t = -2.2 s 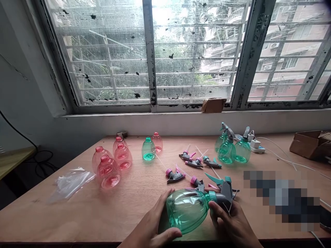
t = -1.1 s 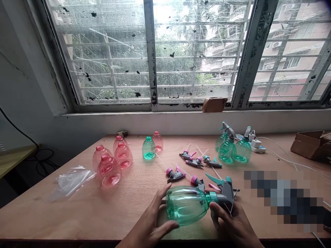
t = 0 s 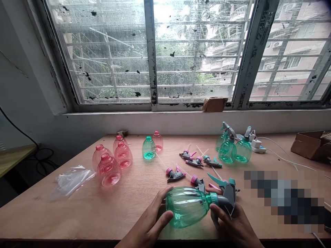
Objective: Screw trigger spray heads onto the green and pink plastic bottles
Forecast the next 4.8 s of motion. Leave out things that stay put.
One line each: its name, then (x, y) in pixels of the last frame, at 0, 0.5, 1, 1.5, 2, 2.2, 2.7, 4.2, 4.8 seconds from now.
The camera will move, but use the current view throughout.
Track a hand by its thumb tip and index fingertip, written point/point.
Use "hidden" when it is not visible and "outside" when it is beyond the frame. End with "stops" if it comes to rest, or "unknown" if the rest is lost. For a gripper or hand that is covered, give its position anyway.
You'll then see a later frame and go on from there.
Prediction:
left hand: (172, 213)/(173, 188) (176, 229)/(173, 185) (174, 216)/(171, 186) (170, 212)/(172, 192) (178, 229)/(174, 187) (171, 212)/(174, 189) (174, 221)/(171, 186) (175, 233)/(170, 185) (179, 233)/(171, 186)
right hand: (211, 201)/(202, 190) (210, 202)/(201, 193) (212, 202)/(200, 193) (213, 201)/(207, 190) (213, 199)/(207, 189) (214, 199)/(207, 188) (214, 201)/(207, 191) (213, 202)/(206, 198) (213, 202)/(209, 198)

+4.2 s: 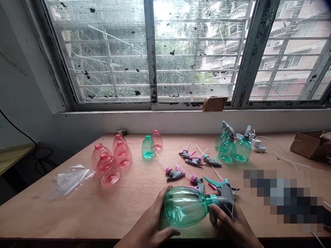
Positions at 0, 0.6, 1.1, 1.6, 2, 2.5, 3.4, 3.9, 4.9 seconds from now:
left hand: (175, 232)/(170, 184) (178, 233)/(170, 185) (176, 231)/(171, 184) (174, 220)/(170, 185) (173, 214)/(171, 185) (172, 226)/(169, 183) (174, 224)/(169, 181) (171, 209)/(170, 184) (178, 231)/(172, 184)
right hand: (213, 201)/(206, 197) (213, 202)/(209, 197) (212, 202)/(207, 195) (212, 201)/(206, 195) (211, 202)/(207, 197) (209, 203)/(206, 204) (206, 205)/(212, 221) (208, 205)/(209, 216) (207, 203)/(209, 218)

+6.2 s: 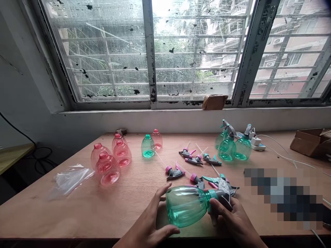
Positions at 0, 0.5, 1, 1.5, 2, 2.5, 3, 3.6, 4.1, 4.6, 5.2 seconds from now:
teal and gray trigger spray head: (222, 194) (223, 194) (223, 194) (223, 192) (224, 192) (224, 193) (227, 197) stops
left hand: (176, 230)/(172, 186) (176, 241)/(169, 186) (175, 241)/(171, 184) (174, 232)/(171, 184) (171, 226)/(172, 184) (172, 229)/(167, 181) (173, 216)/(168, 185) (173, 215)/(167, 182) (171, 212)/(168, 184) (175, 227)/(165, 180) (177, 229)/(171, 184)
right hand: (211, 197)/(206, 200) (212, 201)/(207, 197) (211, 200)/(207, 204) (214, 200)/(203, 197) (226, 202)/(210, 190) (214, 198)/(207, 193) (210, 205)/(208, 201) (210, 204)/(209, 204) (209, 202)/(208, 203) (209, 203)/(208, 204) (209, 200)/(209, 202)

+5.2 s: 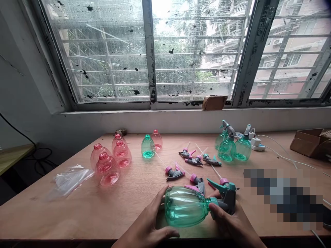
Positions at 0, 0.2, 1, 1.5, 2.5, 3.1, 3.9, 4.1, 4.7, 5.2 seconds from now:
green plastic bottle: (186, 207) (186, 207) (184, 206) (186, 206) (187, 206) (186, 206) (186, 211) (186, 214) stops
teal and gray trigger spray head: (227, 197) (227, 197) (226, 198) (225, 197) (226, 195) (226, 196) (228, 200) (230, 201) (229, 200) (230, 203)
left hand: (177, 229)/(170, 185) (168, 208)/(172, 187) (168, 207)/(170, 185) (173, 234)/(173, 186) (176, 226)/(172, 183) (176, 229)/(172, 185) (174, 227)/(168, 184) (170, 215)/(170, 188) (175, 227)/(173, 190) (172, 230)/(175, 190)
right hand: (209, 201)/(209, 203) (209, 201)/(209, 202) (208, 204)/(207, 204) (207, 201)/(208, 202) (209, 200)/(210, 202) (209, 200)/(210, 202) (210, 206)/(209, 206) (211, 208)/(209, 206) (211, 207)/(208, 205) (213, 211)/(208, 204)

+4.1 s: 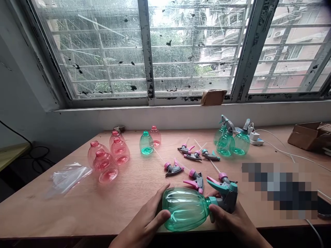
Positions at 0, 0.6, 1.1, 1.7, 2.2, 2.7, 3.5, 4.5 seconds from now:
green plastic bottle: (185, 209) (185, 209) (185, 211) (183, 205) (182, 212) (185, 213) (191, 216) (254, 153)
teal and gray trigger spray head: (228, 195) (227, 195) (228, 198) (226, 199) (225, 203) (233, 211) (231, 206) (264, 128)
left hand: (169, 211)/(169, 184) (173, 222)/(171, 186) (170, 226)/(173, 186) (176, 238)/(169, 187) (172, 240)/(167, 192) outside/(166, 190) outside/(173, 200) outside/(185, 215)
right hand: (209, 203)/(207, 201) (209, 202)/(206, 200) (211, 206)/(207, 198) (212, 203)/(203, 197) (211, 206)/(203, 202) (211, 210)/(207, 204) (207, 197)/(210, 208) (262, 136)/(270, 137)

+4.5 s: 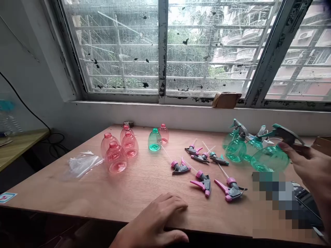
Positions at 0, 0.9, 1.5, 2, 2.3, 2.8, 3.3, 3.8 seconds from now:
green plastic bottle: (269, 160) (256, 155) stops
teal and gray trigger spray head: (283, 135) (262, 133) stops
green plastic bottle: (155, 141) (155, 141) (155, 141) (156, 151) (167, 189) (172, 192) (162, 177) (168, 187)
teal and gray trigger spray head: (219, 159) (219, 159) (219, 159) (219, 159) (217, 156) (238, 157) (237, 184) (251, 187)
left hand: outside/(192, 213) (186, 222)/(193, 210) (162, 131)/(150, 120) (160, 149)/(156, 142) (171, 197)/(164, 168) (179, 205)/(165, 177) (161, 179)/(155, 171) (165, 188)/(157, 175)

